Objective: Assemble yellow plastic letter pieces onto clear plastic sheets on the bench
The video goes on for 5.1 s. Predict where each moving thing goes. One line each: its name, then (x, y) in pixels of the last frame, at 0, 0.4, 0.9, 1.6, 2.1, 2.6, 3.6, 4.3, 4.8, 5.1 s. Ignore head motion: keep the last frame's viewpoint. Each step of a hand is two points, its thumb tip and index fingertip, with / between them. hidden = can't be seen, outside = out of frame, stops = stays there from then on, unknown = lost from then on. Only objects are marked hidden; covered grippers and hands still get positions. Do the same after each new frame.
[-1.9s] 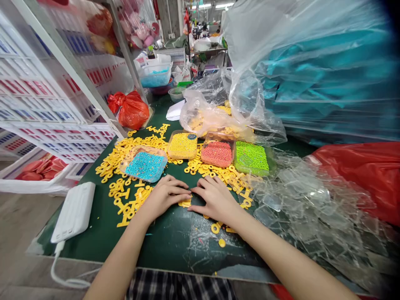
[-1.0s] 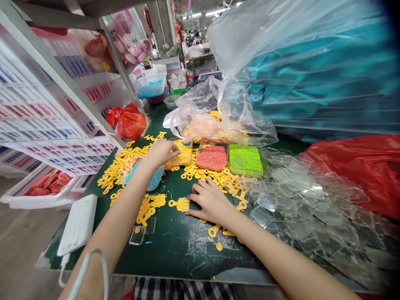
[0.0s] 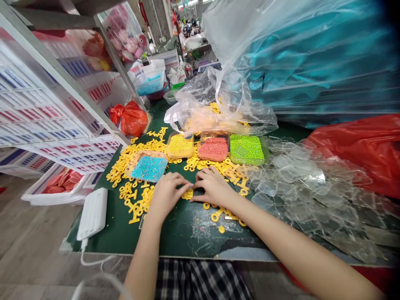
clear tray of blue beads: (149, 167) (149, 167) (149, 167) (149, 167) (149, 167) (149, 167) (150, 166) (148, 163) (142, 157) (136, 158)
left hand: (191, 184)/(191, 185) (193, 193)/(193, 191) (188, 200)/(191, 193) (150, 184)/(152, 185) (150, 185)/(151, 186) (149, 185)/(152, 186) (145, 179)/(148, 181) (146, 174)/(143, 169) (142, 165)/(143, 166) (140, 165)/(142, 166)
right hand: (190, 202)/(193, 190) (190, 200)/(192, 190) (190, 201)/(192, 191) (190, 201)/(192, 192) (190, 200)/(191, 192) (189, 200)/(191, 191) (190, 201)/(192, 191) (187, 195)/(189, 188) (176, 191)/(178, 189) (161, 176)/(162, 176)

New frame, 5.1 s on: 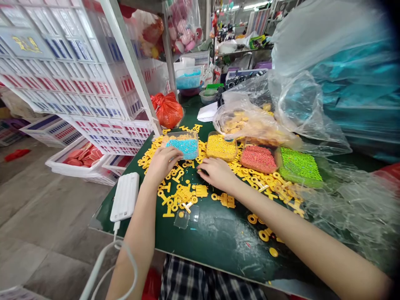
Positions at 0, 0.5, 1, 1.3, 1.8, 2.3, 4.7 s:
clear tray of blue beads: (182, 148) (172, 146) (171, 147) (174, 148) (191, 165) stops
left hand: (182, 156)/(183, 157) (174, 155)/(175, 156) (174, 155)/(176, 156) (177, 157)/(179, 157) (193, 176)/(193, 178) (199, 173)/(198, 171) (266, 153)/(263, 155)
right hand: (199, 172)/(199, 172) (192, 164)/(194, 167) (191, 165)/(192, 168) (194, 166)/(194, 168) (202, 160)/(202, 163) (238, 165)/(233, 163) (239, 199)/(248, 204)

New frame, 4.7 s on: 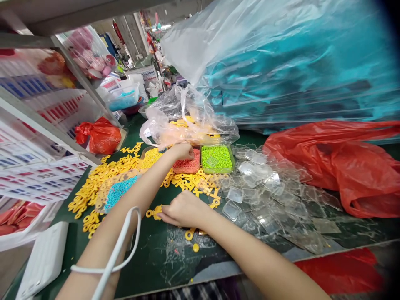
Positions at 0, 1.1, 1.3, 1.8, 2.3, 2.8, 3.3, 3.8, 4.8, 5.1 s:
left hand: (192, 157)/(190, 160) (161, 217)/(164, 215) (162, 218)/(166, 214) (160, 216)/(166, 211) (154, 208)/(162, 202) (169, 188)/(171, 188) (228, 158)/(230, 160) (227, 164)/(226, 165) (158, 215)/(160, 215) (160, 216)/(163, 214)
right hand: (157, 215)/(173, 215) (170, 223)/(167, 218) (171, 223)/(168, 218) (170, 223)/(169, 218) (169, 221)/(172, 218) (167, 214)/(164, 205) (184, 176)/(186, 159) (186, 175)/(190, 158) (171, 220)/(171, 221) (171, 220)/(170, 221)

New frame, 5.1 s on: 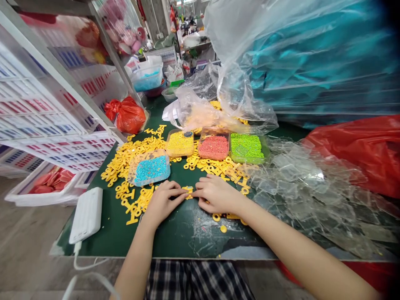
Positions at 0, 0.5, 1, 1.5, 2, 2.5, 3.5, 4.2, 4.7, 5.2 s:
small clear plastic cover: hidden hidden hidden hidden hidden hidden hidden (298, 178) (218, 150) (192, 175)
left hand: (187, 194)/(188, 193) (186, 193)/(188, 192) (190, 199)/(192, 197) (186, 196)/(189, 193) (189, 199)/(193, 195) (189, 199)/(192, 196) (213, 172)/(208, 174) (289, 197)/(289, 185) (232, 149)/(227, 154) (193, 173)/(193, 175)
right hand: (198, 199)/(196, 200) (199, 200)/(195, 200) (200, 201)/(196, 203) (199, 202)/(198, 203) (198, 202)/(196, 204) (198, 203)/(196, 204) (192, 208)/(194, 205) unknown

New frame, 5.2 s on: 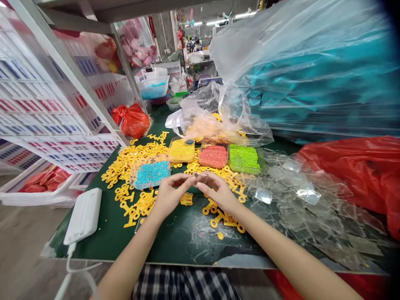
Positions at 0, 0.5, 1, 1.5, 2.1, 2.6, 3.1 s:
small clear plastic cover: (194, 180) (193, 191) (188, 198) stops
left hand: (195, 178)/(195, 180) (190, 189)/(187, 195) (191, 205)/(193, 190) (188, 205)/(191, 193) (185, 199)/(188, 189) (185, 205)/(189, 194) (185, 205)/(189, 192)
right hand: (198, 181)/(196, 185) (197, 180)/(202, 192) (194, 187)/(196, 195) (190, 203)/(191, 195) stops

